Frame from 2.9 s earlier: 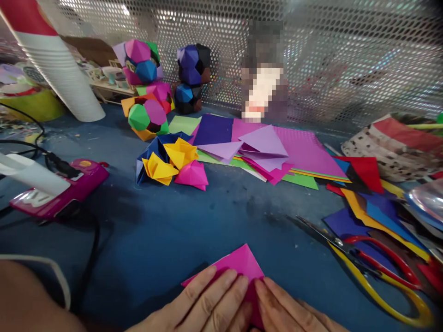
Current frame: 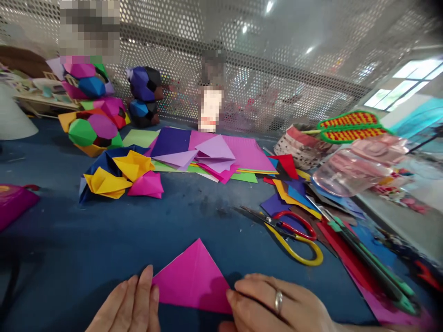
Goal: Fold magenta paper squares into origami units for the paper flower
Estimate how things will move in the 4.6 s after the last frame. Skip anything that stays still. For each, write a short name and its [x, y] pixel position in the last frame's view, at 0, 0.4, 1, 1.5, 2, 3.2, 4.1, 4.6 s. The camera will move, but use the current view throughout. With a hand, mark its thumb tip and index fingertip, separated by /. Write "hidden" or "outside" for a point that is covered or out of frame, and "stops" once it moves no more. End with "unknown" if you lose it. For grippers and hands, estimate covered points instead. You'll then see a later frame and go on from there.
magenta paper square: hidden [189, 258] [186, 266] [177, 266] [179, 266] [185, 264] [180, 266] [177, 265]
red and yellow scissors: [282, 231] [282, 231] [274, 229] [233, 279] [198, 261] [267, 237] [228, 250] [193, 263]

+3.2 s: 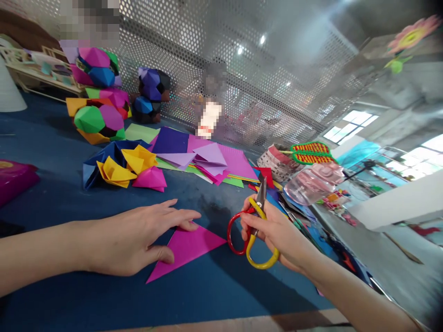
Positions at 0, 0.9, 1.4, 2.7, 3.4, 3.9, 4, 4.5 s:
magenta paper square: [187, 247] [182, 249] [180, 248] [165, 261] [175, 251] [183, 248] stops
red and yellow scissors: [254, 226] [225, 235] [202, 243] [169, 251] [191, 240] [229, 232] [235, 229] [253, 225]
left hand: [168, 250]/[199, 216] [167, 240]/[199, 210] [164, 225]/[198, 202] [159, 230]/[191, 218] [160, 223]/[198, 200] stops
right hand: [238, 210]/[246, 210] [209, 214]/[216, 216] [186, 219]/[194, 221] [154, 227]/[159, 217] [176, 221]/[182, 220] [216, 212]/[222, 216] [221, 212]/[227, 214] [239, 209]/[243, 210]

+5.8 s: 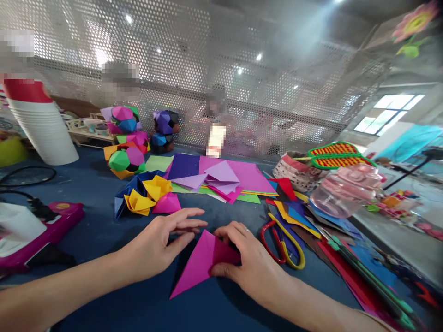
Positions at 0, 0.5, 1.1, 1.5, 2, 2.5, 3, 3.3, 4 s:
magenta paper square: [203, 259] [204, 262] [211, 251] [212, 245] [212, 241] [209, 246] [210, 242] [208, 257] [208, 261]
left hand: [195, 233]/[204, 213] [209, 256]/[213, 239] [207, 263]/[217, 236] [203, 240]/[211, 227] [200, 226]/[208, 230] [200, 233]/[201, 253] [201, 227]/[208, 235] [200, 236]/[199, 215] [168, 276]/[214, 237]
right hand: [209, 269]/[213, 244] [223, 250]/[216, 252] [230, 263]/[219, 223] [229, 262]/[228, 220] [229, 262]/[228, 220] [232, 261]/[222, 224] [237, 268]/[219, 258] [236, 279]/[224, 287] [234, 267]/[222, 276]

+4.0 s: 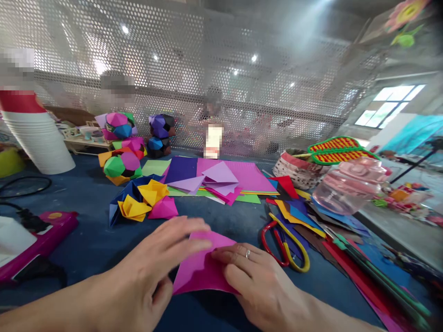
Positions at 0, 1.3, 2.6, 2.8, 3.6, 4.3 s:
magenta paper square: [204, 267] [211, 271] [214, 263] [211, 267] [209, 274] [208, 275]
left hand: [162, 285]/[209, 242] [193, 265]/[193, 266] [206, 270]/[205, 249] [206, 262]/[205, 257] [206, 260]/[191, 268] [207, 259]/[190, 271]
right hand: [232, 272]/[219, 283] [221, 272]/[223, 255] [218, 280]/[217, 235] [215, 278]/[212, 247] [211, 283]/[213, 279] [211, 282]/[213, 281]

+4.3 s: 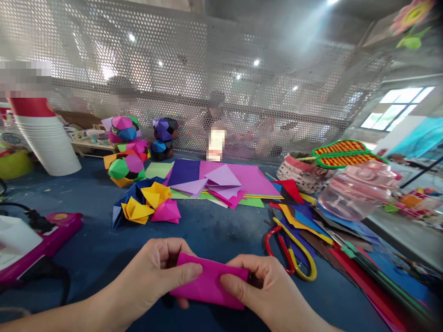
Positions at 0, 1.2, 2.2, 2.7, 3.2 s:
magenta paper square: [210, 281] [209, 284] [208, 284] [209, 285] [209, 310]
left hand: [210, 264]/[193, 276] [208, 261]/[188, 277] [207, 268]/[188, 280] [210, 264]/[186, 278] [196, 274]/[184, 302]
right hand: [214, 288]/[216, 287] [215, 289]/[225, 286] [213, 294]/[222, 286] [220, 270]/[220, 284] [223, 283]/[223, 290]

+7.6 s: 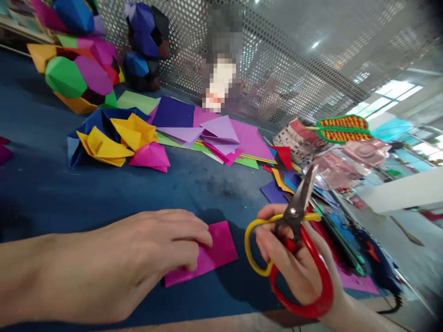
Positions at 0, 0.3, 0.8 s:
magenta paper square: [208, 251] [195, 257] [180, 264]
red and yellow scissors: [292, 242] [266, 249] [227, 248]
left hand: [173, 256]/[203, 273] [173, 252]/[219, 230] [172, 250]/[211, 232]
right hand: [255, 227]/[261, 219] [231, 242]/[244, 230] [204, 243]/[207, 229]

